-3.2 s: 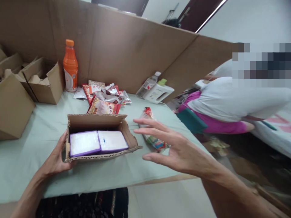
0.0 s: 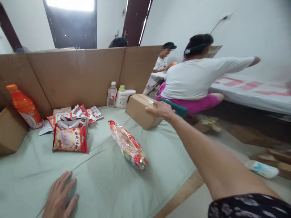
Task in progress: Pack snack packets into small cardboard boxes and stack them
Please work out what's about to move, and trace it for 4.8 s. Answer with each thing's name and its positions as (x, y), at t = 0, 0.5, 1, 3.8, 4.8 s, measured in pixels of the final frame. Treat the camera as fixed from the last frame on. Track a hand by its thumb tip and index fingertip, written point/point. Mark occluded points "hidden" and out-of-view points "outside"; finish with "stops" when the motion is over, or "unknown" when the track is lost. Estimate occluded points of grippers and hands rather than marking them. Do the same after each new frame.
small cardboard box: (143, 111) (143, 118) stops
long red and clear snack bag: (129, 145) (129, 145) (93, 145) outside outside
long cardboard box: (11, 130) (11, 130) (11, 130) outside outside
left hand: (74, 192)/(76, 180) (76, 198)/(79, 184) (23, 196)/(24, 180) outside outside
right hand: (145, 107)/(152, 103) (152, 164)/(150, 141) (100, 161)/(110, 140) outside (57, 213)/(61, 204)

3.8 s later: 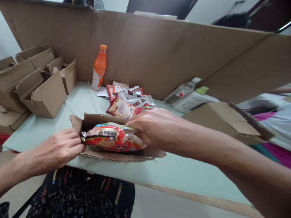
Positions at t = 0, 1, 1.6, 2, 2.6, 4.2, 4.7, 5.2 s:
long cardboard box: (116, 145) (120, 139) (124, 135) (120, 142) (130, 126) (280, 163) (222, 144) (222, 144)
cardboard box with clear tape: (45, 95) (45, 95) (45, 95) (45, 95) (45, 95) (45, 95) (45, 95) (51, 95)
left hand: (83, 148)/(80, 155) (76, 144)/(84, 134) (93, 138)/(99, 123) (79, 147)/(91, 156) (96, 135)/(103, 127) (125, 159)/(133, 154) (91, 138)/(96, 130) (49, 97)/(47, 95)
right hand: (130, 130)/(137, 138) (152, 129)/(144, 129) (155, 143)/(142, 136) (162, 156)/(155, 142) (152, 140)/(152, 116) (285, 178)/outside (155, 156)/(153, 147) (110, 161)/(105, 148)

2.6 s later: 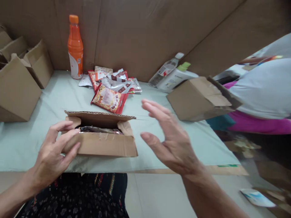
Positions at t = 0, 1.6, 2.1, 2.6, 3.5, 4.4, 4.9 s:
long cardboard box: (101, 137) (263, 132) (239, 131) stops
cardboard box with clear tape: (17, 91) (17, 91) (17, 91) (16, 97) (95, 121) (97, 124) (99, 125)
red snack packet: (110, 99) (110, 99) (110, 99) (110, 99) (121, 106) (98, 117) (82, 125)
left hand: (74, 141)/(78, 131) (114, 154)/(121, 147) (73, 141)/(78, 130) (9, 100)/(7, 98) (67, 144)/(88, 124) (60, 139)/(71, 143) (59, 138)/(65, 142)
right hand: (136, 137)/(133, 109) (245, 141)/(259, 129) (142, 142)/(140, 134) (99, 158)/(93, 145) (121, 109)/(121, 107) unknown

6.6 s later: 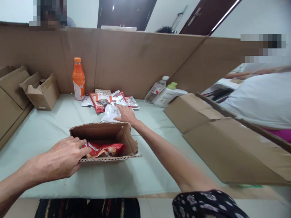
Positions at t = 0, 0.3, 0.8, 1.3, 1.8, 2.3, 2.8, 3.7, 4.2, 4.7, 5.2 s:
cardboard box with clear tape: (105, 144) (105, 142) (102, 149) (100, 144) (102, 137) (103, 143) (103, 143) (101, 141) (99, 145) (98, 139) (160, 142)
white and brown pouch: (111, 113) (115, 114) (108, 128) (96, 141) (96, 141) (96, 141) (96, 141) (96, 141) hidden hidden hidden
white and brown pouch: hidden hidden (111, 111) (111, 111) (118, 113) (170, 79) (91, 135) (99, 135) hidden hidden hidden
left hand: (78, 159)/(84, 156) (79, 157)/(85, 158) (80, 156)/(82, 160) (79, 159)/(86, 155) (80, 156)/(88, 153) (83, 156)/(84, 156) (82, 156)/(82, 155) (76, 147)/(78, 141) (77, 145)/(83, 136) (74, 142)/(80, 135) (125, 131)/(132, 131)
right hand: (115, 119)/(115, 107) (116, 119)/(116, 114) (117, 127)/(125, 137) (107, 124)/(97, 125) (123, 118)/(125, 117) (145, 109)/(142, 116) (105, 143)/(98, 144) (122, 156)/(114, 137) (113, 156)/(106, 135) (111, 150)/(102, 133) (161, 166)/(154, 142)

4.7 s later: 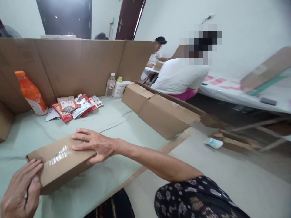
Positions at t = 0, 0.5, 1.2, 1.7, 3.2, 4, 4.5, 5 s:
cardboard box with clear tape: (61, 162) (112, 142) (126, 99) (123, 105) stops
small torn cardboard box: (5, 122) (5, 122) (5, 122) (5, 122) (25, 175) (35, 164) (36, 173) (36, 173)
orange and beige snack pouch: (67, 104) (67, 104) (67, 104) (67, 104) (67, 104) (67, 108) (108, 121) (102, 185)
left hand: (37, 178)/(43, 166) (90, 139)/(96, 135) (83, 151)/(84, 145) (84, 158)/(82, 149) (7, 203)/(1, 198) (13, 198)/(4, 186) (58, 210)/(35, 203) (77, 192)/(80, 198)
right hand: (85, 164)/(71, 149) (128, 156)/(117, 137) (128, 102)/(131, 97) (97, 153)/(94, 147) (88, 165)/(82, 161) (77, 108)/(74, 106) (120, 127)/(112, 120) (140, 168)/(113, 163)

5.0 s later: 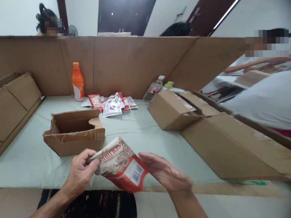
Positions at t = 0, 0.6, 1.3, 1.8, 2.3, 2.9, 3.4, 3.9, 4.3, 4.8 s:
small torn cardboard box: (75, 133) (75, 133) (79, 136) (87, 135) (86, 138) (88, 136) (86, 139) (87, 141) (90, 138) (88, 138)
orange and beige snack pouch: (121, 165) (116, 167) (85, 133) (92, 140) stops
white and brown pouch: (112, 108) (112, 108) (112, 108) (112, 108) (111, 109) (119, 88) (85, 139) (88, 138) stops
white and brown pouch: (116, 99) (116, 99) (116, 99) (116, 99) (116, 99) (116, 99) (116, 99) (112, 103) (136, 73) (84, 135)
left hand: (100, 158)/(100, 164) (91, 163)/(92, 150) (58, 148)/(63, 149) (67, 148)/(75, 141) (64, 148)/(73, 149) (67, 148)/(75, 147) (65, 152)/(75, 147) (65, 155)/(78, 143) (67, 153)/(78, 145) (68, 150)/(77, 142)
right hand: (167, 171)/(134, 157) (118, 156)/(118, 155) (79, 130)/(84, 133) (88, 129)/(86, 132) (112, 109)/(114, 109) (129, 110)/(123, 107) (98, 134)/(89, 138) (109, 100)/(112, 103) (130, 96)/(128, 94) (94, 133)/(88, 134)

